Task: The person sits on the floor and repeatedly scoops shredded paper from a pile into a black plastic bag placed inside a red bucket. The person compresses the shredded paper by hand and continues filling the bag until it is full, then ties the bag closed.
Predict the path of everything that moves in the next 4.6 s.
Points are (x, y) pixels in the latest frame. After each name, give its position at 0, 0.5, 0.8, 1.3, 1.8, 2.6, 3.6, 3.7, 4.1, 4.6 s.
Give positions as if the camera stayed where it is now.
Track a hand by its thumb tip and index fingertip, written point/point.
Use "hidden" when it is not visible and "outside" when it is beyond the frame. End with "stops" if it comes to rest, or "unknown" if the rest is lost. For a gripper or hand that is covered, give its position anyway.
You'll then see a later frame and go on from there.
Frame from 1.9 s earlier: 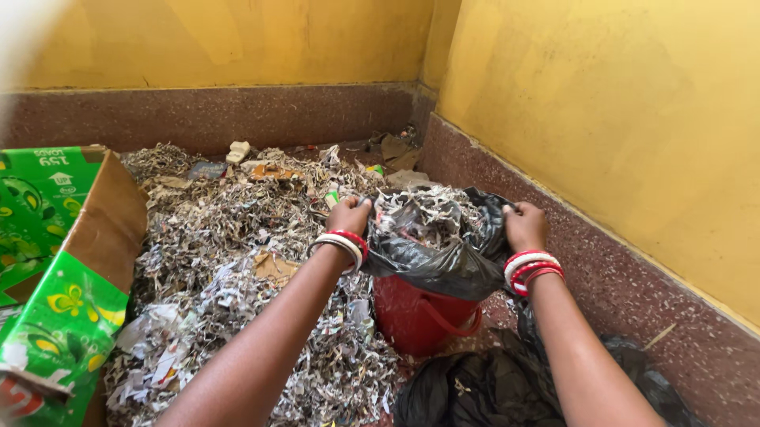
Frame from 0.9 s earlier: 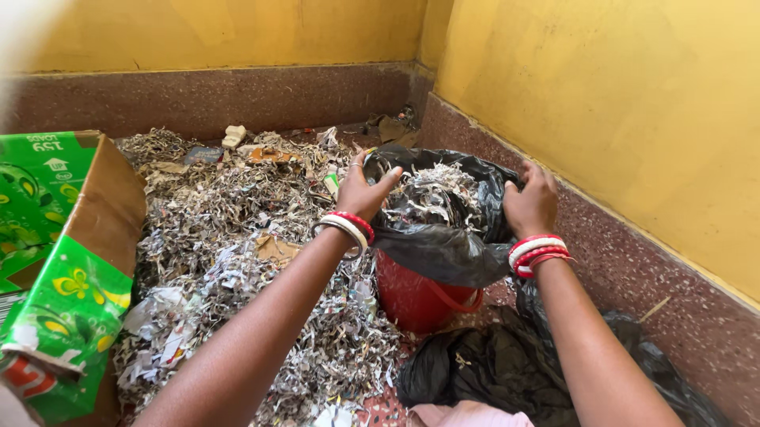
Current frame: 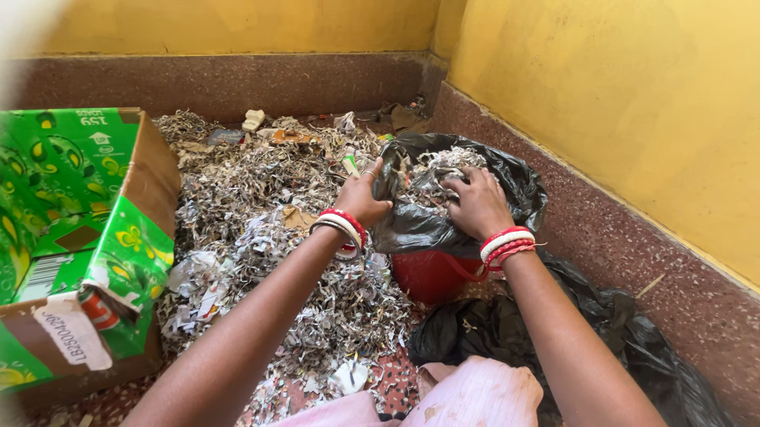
black plastic bin liner: (461, 196) (449, 209) stops
clump of shredded paper: hidden hidden hidden (308, 284) (310, 286) (301, 288) (286, 239) (294, 234) (317, 195) (450, 143)
left hand: (388, 207)/(375, 160) (334, 240)/(318, 205) (314, 276)/(304, 242) (303, 326)/(300, 281) (298, 334)/(303, 292) (266, 309)/(273, 291) (235, 240)/(240, 220) (236, 233)/(241, 211) (268, 192)/(275, 174) (397, 125)/(413, 103)
right hand: (453, 206)/(446, 183) (361, 217)/(355, 200) (328, 248)/(319, 233) (333, 295)/(326, 277) (326, 318)/(327, 276) (333, 289)/(325, 281) (317, 214)/(310, 206) (315, 207)/(305, 199) (351, 177)/(339, 163) (484, 119)/(477, 100)

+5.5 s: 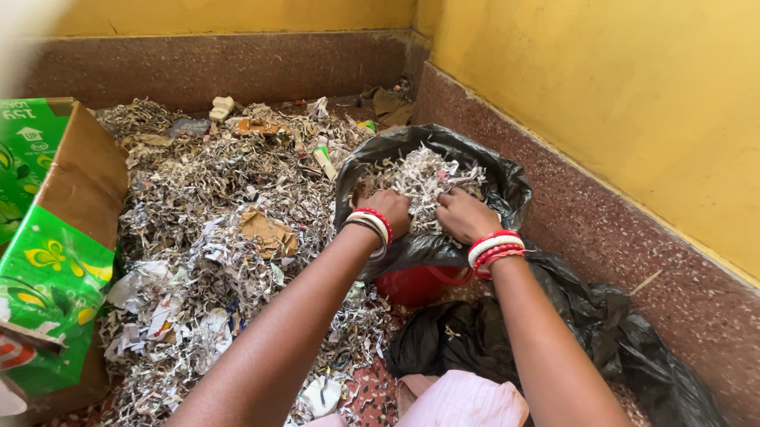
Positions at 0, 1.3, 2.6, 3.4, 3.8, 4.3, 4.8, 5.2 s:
clump of shredded paper: hidden hidden (258, 304) (264, 304) (259, 308) (254, 299) (294, 232) (398, 181)
left hand: (402, 212)/(406, 205) (339, 238)/(342, 205) (236, 337)/(249, 307) (227, 344)/(242, 324) (216, 338)/(222, 323) (196, 309)/(202, 293) (223, 214)/(237, 198) (342, 151)/(353, 134)
right hand: (442, 207)/(443, 210) (375, 214)/(373, 189) (287, 322)/(268, 297) (296, 346)/(280, 323) (298, 321)/(276, 310) (282, 292)/(257, 280) (309, 211)/(284, 187) (439, 134)/(422, 108)

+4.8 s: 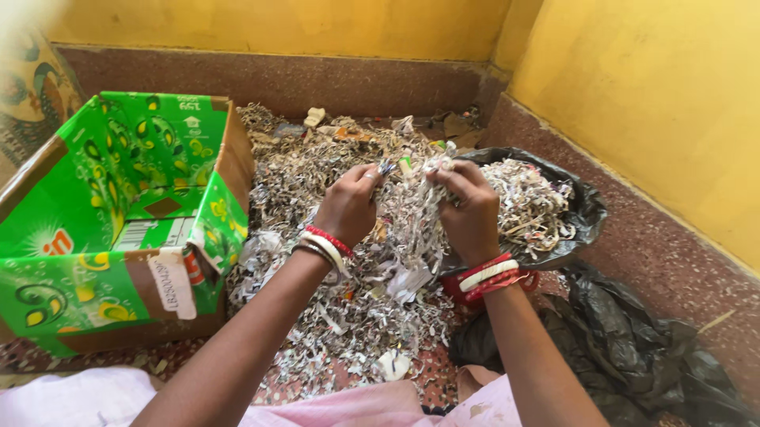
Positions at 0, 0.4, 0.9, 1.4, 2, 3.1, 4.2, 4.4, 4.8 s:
clump of shredded paper: (418, 211) (507, 181) (529, 192) (500, 198) (506, 196) (494, 206) stops
clump of shredded paper: hidden hidden hidden hidden hidden (359, 289) (348, 307) (349, 307) (352, 294)
left hand: (367, 190)/(379, 180) (466, 152)/(478, 141) (501, 169)/(504, 162) (500, 220)/(491, 211) (504, 212)/(493, 190) (345, 314)/(351, 284) (328, 342)/(333, 330) (327, 335)/(331, 327) (323, 316)/(329, 305)
right hand: (440, 193)/(431, 172) (550, 146)/(543, 125) (564, 185)/(553, 160) (511, 221)/(508, 217) (529, 215)/(523, 188) (383, 299)/(369, 285) (373, 340)/(355, 325) (369, 331)/(359, 322) (378, 307)/(369, 299)

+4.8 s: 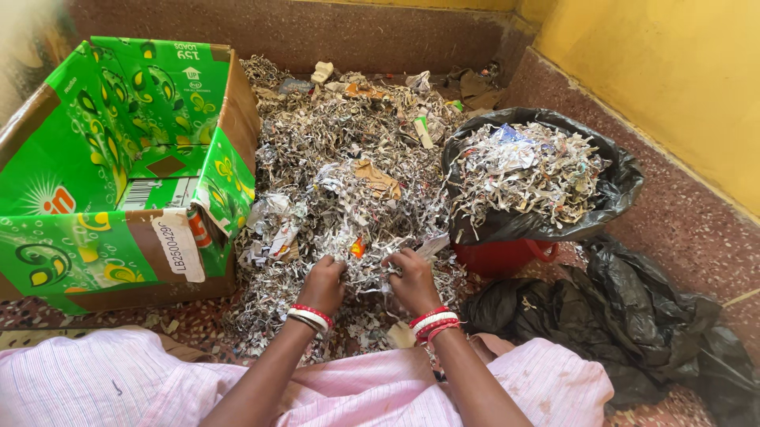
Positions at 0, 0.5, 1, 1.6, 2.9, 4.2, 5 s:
clump of shredded paper: (368, 259) (376, 233) (406, 213) (534, 157) (531, 167) (537, 167) (552, 164)
left hand: (338, 280)/(344, 270) (341, 247)/(345, 237) (368, 185)/(373, 179) (478, 119)/(491, 103) (518, 188)/(524, 173) (448, 207)/(438, 159) (462, 163)/(467, 165)
right hand: (395, 273)/(386, 264) (413, 251)/(400, 238) (441, 206)/(431, 194) (565, 150)/(561, 125) (544, 185)/(538, 188) (479, 191)/(487, 177) (495, 187)/(495, 163)

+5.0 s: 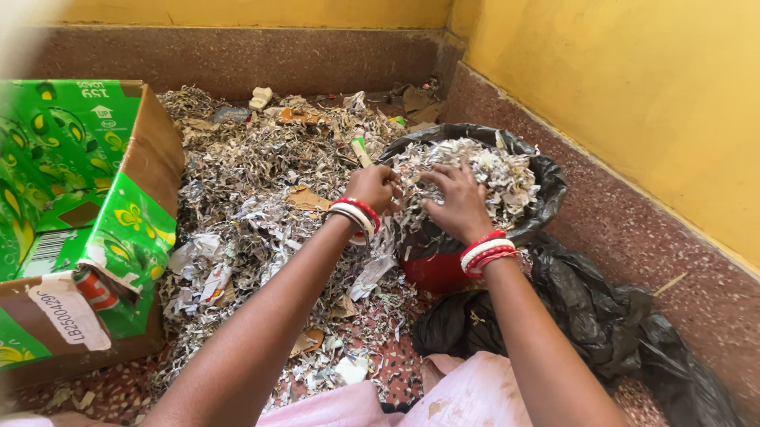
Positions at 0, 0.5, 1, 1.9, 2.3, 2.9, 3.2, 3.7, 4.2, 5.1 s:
black plastic bin liner: (473, 196) (474, 196) (477, 188) (474, 194) (474, 199) (475, 194) (482, 201) (461, 186) (487, 195) (482, 181)
clump of shredded paper: (457, 184) (474, 185) (477, 172) (483, 172) (476, 181) (517, 156) stops
left hand: (391, 183)/(398, 184) (397, 220)/(380, 197) (402, 187)/(397, 182) (414, 209)/(393, 197) (416, 225)/(400, 221) (396, 171)/(399, 167) (415, 150)/(419, 141) (374, 161)/(374, 135) (472, 162)/(472, 139) (426, 177)/(426, 143)
right hand: (426, 205)/(424, 180) (427, 221)/(412, 205) (450, 183)/(446, 171) (446, 186)/(449, 175) (439, 203)/(442, 205) (450, 199)/(449, 186) (453, 180)/(436, 159) (524, 199)/(518, 197) (527, 161)/(515, 156) (498, 189)/(493, 192)

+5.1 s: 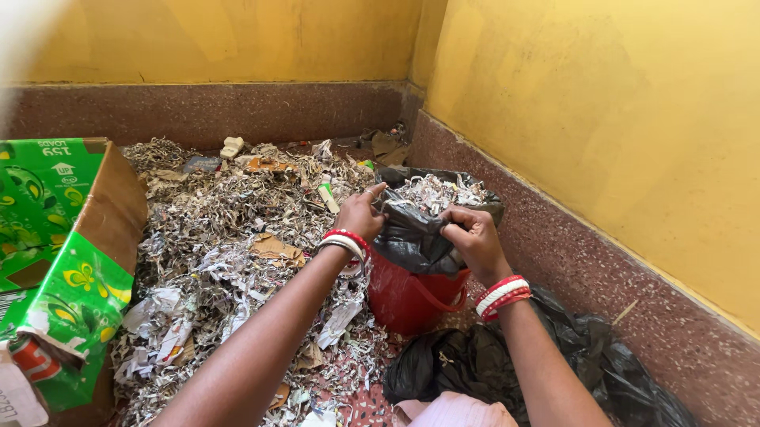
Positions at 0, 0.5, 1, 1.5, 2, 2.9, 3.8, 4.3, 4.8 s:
thin pale string: hidden hidden (425, 180) (388, 198) (358, 200) (403, 197) (402, 192) (410, 168) (439, 162)
left hand: (382, 218)/(381, 186) (375, 165)/(379, 164) (427, 178)/(431, 153) (367, 182)/(373, 185) (342, 196)/(346, 195) (394, 198)/(396, 186) (395, 202)/(391, 195) (398, 159)/(397, 164) (426, 177)/(421, 171)
right hand: (445, 230)/(442, 232) (456, 225)/(449, 225) (451, 218)/(444, 210) (450, 220)/(449, 214) (431, 223)/(431, 200) (424, 201)/(424, 195) (443, 180)/(437, 174) (419, 193)/(425, 174) (416, 192)/(415, 184)

